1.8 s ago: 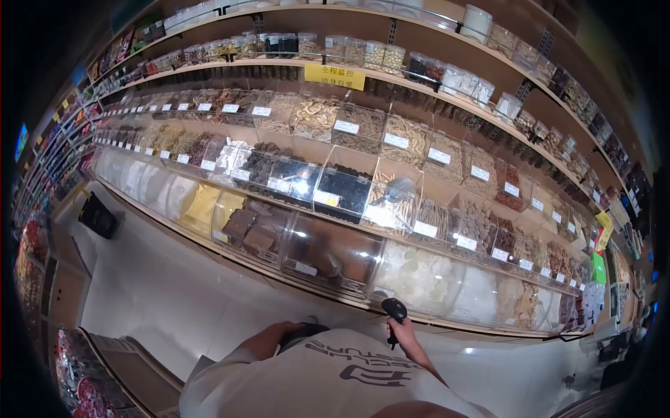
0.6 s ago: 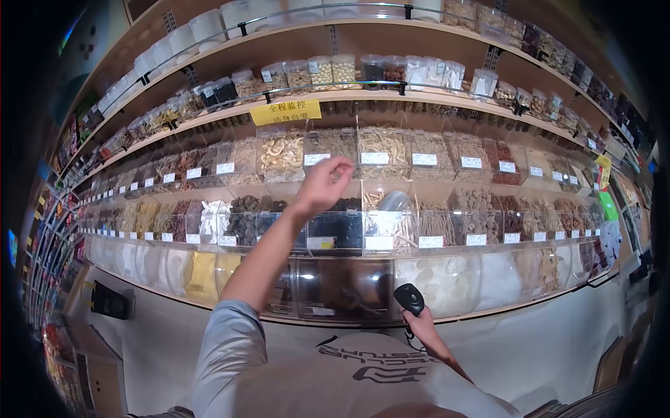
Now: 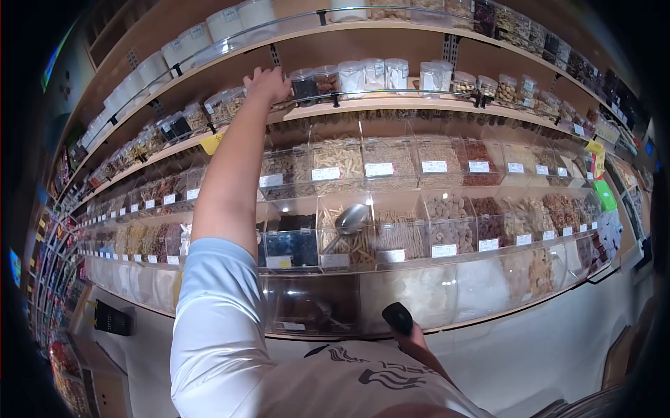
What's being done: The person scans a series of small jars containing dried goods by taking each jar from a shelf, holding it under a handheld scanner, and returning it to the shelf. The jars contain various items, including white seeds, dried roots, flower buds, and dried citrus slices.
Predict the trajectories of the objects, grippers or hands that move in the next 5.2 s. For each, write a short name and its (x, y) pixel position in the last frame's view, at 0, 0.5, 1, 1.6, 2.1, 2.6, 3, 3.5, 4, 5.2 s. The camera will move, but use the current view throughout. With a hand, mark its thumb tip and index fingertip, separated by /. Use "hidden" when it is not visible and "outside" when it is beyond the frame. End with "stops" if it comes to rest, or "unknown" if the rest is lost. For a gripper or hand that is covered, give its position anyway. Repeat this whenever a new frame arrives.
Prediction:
black handheld barcode scanner: (398, 319) (412, 312) (405, 298) (348, 300) (320, 309) (313, 320) (342, 318) (361, 322) (362, 318) (338, 307)
clear jar of white seeds: (278, 89) (276, 89) (271, 145) (320, 284) (292, 292) (272, 282) (254, 176) (267, 86) (274, 97) (274, 97)
clear jar of white seeds: (257, 97) (257, 97) (257, 97) (257, 97) (257, 97) (257, 97) (257, 97) (254, 99) (250, 101) (265, 193)
left hand: (287, 83)/(277, 70) (288, 86)/(267, 68) (262, 126)/(251, 118) (321, 281)/(316, 259) (291, 289)/(289, 267) (275, 289)/(268, 265) (257, 181)/(244, 162) (278, 77)/(259, 72) (273, 98)/(250, 79) (242, 173)/(250, 171)
right hand: (392, 330)/(394, 328) (407, 321)/(410, 319) (399, 311)/(402, 310) (341, 317)/(338, 305) (311, 323)/(310, 317) (305, 333)/(306, 325) (332, 330)/(333, 324) (351, 333)/(352, 331) (355, 329)/(355, 328) (327, 318)/(327, 317)

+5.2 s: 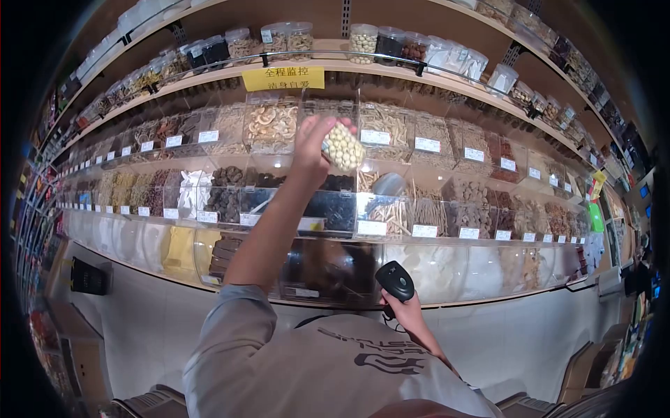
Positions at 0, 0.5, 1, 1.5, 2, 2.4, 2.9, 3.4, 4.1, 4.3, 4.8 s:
black handheld barcode scanner: (395, 281) (367, 279) (347, 289) (346, 288) (359, 292) (381, 290) (394, 284) (392, 282) (387, 287) stops
clear jar of white seeds: (341, 147) (338, 273) (323, 269) (318, 261) (310, 202) (326, 35) (338, 39) stops
left hand: (328, 119)/(332, 118) (342, 273)/(340, 255) (334, 279)/(326, 260) (329, 273)/(323, 251) (320, 216)/(307, 188) (344, 46)/(315, 17) (345, 41)/(332, 21) (311, 40)/(298, 24) (314, 34)/(309, 18) (312, 29)/(308, 15) (314, 21)/(302, 14)
right hand: (383, 292)/(382, 290) (356, 288)/(352, 282) (338, 302)/(339, 302) (335, 299)/(337, 299) (348, 305)/(349, 298) (370, 303)/(370, 296) (383, 298)/(383, 291) (382, 291)/(384, 296) (379, 300)/(378, 294) (381, 298)/(383, 303) (380, 305)/(380, 299)

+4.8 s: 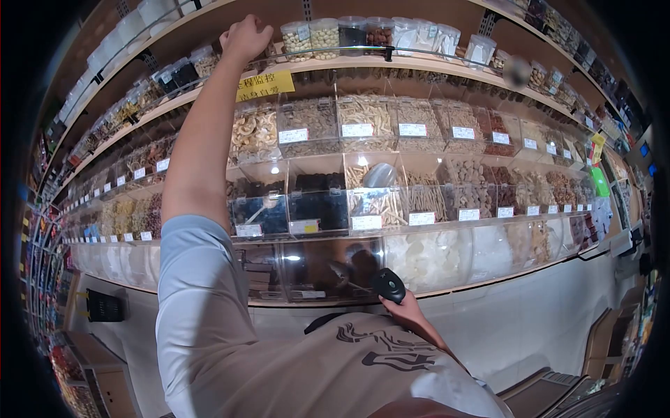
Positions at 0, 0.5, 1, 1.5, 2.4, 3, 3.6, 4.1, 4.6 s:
black handheld barcode scanner: (389, 285) (386, 285) (386, 282) (382, 268) (352, 289) (363, 292) (403, 280) (412, 275) (405, 274)
clear jar of pale root slices: (262, 44) (265, 43) (269, 83) (349, 246) (323, 257) (303, 219) (258, 32) (265, 39) (260, 49)
left hand: (271, 26)/(260, 22) (273, 40)/(257, 29) (239, 74)/(236, 61) (329, 220)/(343, 208) (327, 274)/(317, 242) (312, 238)/(296, 205) (275, 35)/(246, 14) (282, 37)/(257, 21) (247, 50)/(224, 40)
right hand: (381, 300)/(381, 294) (378, 296)/(381, 299) (377, 294)/(378, 294) (368, 284)/(362, 267) (339, 300)/(341, 299) (353, 304)/(354, 304) (392, 291)/(395, 296) (404, 287)/(406, 292) (398, 287)/(399, 290)

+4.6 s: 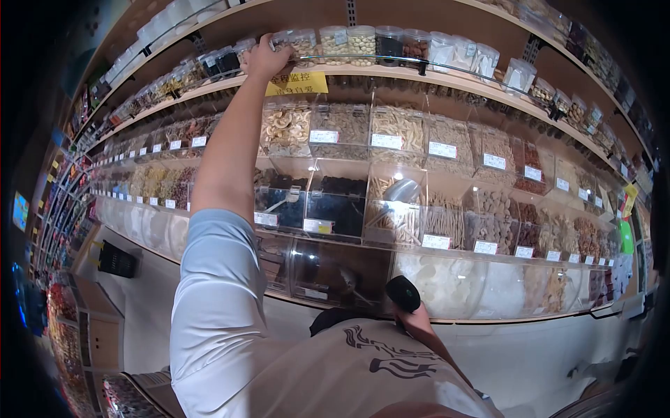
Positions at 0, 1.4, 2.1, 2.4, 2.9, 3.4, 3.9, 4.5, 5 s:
black handheld barcode scanner: (403, 294) (393, 279) (403, 286) (409, 291) (414, 288) (412, 284) (409, 272) (384, 281) (295, 283)
clear jar of beige dried pieces: (278, 49) (360, 252) (362, 240) (303, 123) (266, 38) (283, 48) stops
left hand: (287, 48)/(267, 36) (374, 258)/(362, 238) (373, 253)/(361, 229) (329, 133)/(299, 112) (284, 35)/(249, 27) (278, 50)/(261, 50) (377, 286)/(375, 295) (371, 288)/(376, 298) (291, 288)/(291, 300)
right hand: (393, 304)/(394, 308) (383, 293)/(383, 289) (392, 298)/(393, 299) (399, 301)/(400, 305) (405, 298)/(408, 308) (405, 295)/(407, 302) (399, 283)/(401, 288) (375, 291)/(374, 291) (289, 296)/(286, 297)

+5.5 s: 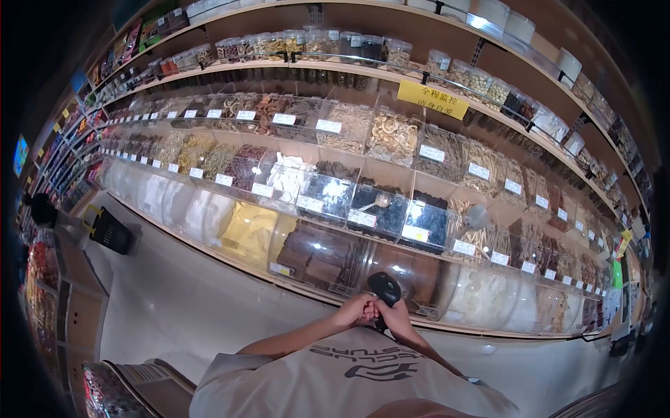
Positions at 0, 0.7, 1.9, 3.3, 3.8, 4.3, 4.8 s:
black handheld barcode scanner: (384, 288) (384, 274) (307, 247) (324, 231) (347, 243) (340, 236) (338, 239)
left hand: (375, 295)/(373, 306) (377, 281)/(377, 290) (268, 260)/(266, 265) (314, 53)/(306, 40) (332, 42)/(324, 26) (333, 39)/(325, 29) (339, 39)/(324, 28)
right hand: (376, 300)/(372, 299) (377, 286)/(374, 286) (294, 245)/(299, 242) (313, 238)/(314, 238) (337, 250)/(337, 248) (330, 240)/(332, 241) (327, 246)/(330, 242)

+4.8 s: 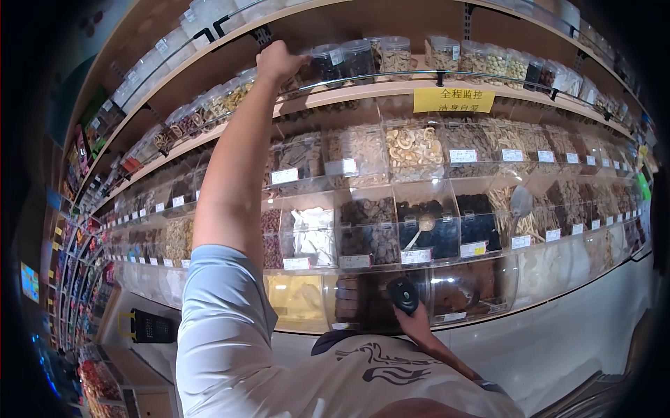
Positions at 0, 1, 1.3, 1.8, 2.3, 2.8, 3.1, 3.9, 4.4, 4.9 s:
black handheld barcode scanner: (403, 295) (405, 295) (407, 301) (412, 309) (409, 307) (415, 304) (417, 301) (410, 302) (411, 306) (404, 306)
clear jar of tan dried slices: (293, 71) (367, 276) (378, 288) (382, 293) (369, 274) (290, 115) (293, 63) (300, 67) (295, 76) (295, 76)
clear jar of yellow flower buds: (276, 75) (276, 75) (276, 75) (276, 75) (276, 75) (276, 75) (276, 75) (276, 75) (276, 75) (257, 84)
left hand: (311, 60)/(285, 52) (355, 251)/(366, 250) (376, 269)/(381, 261) (383, 276)/(387, 267) (382, 277)/(368, 254) (303, 118)/(276, 109) (302, 52)/(279, 50) (311, 47)/(293, 47) (268, 70)/(264, 56) (265, 81)/(248, 72)
right hand: (394, 307)/(396, 301) (395, 310)/(395, 308) (398, 315)/(396, 315) (401, 323)/(400, 323) (400, 320)/(400, 320) (407, 315)/(407, 318) (407, 312)/(407, 315) (399, 314)/(402, 313) (403, 315)/(402, 315) (395, 318)/(397, 317)

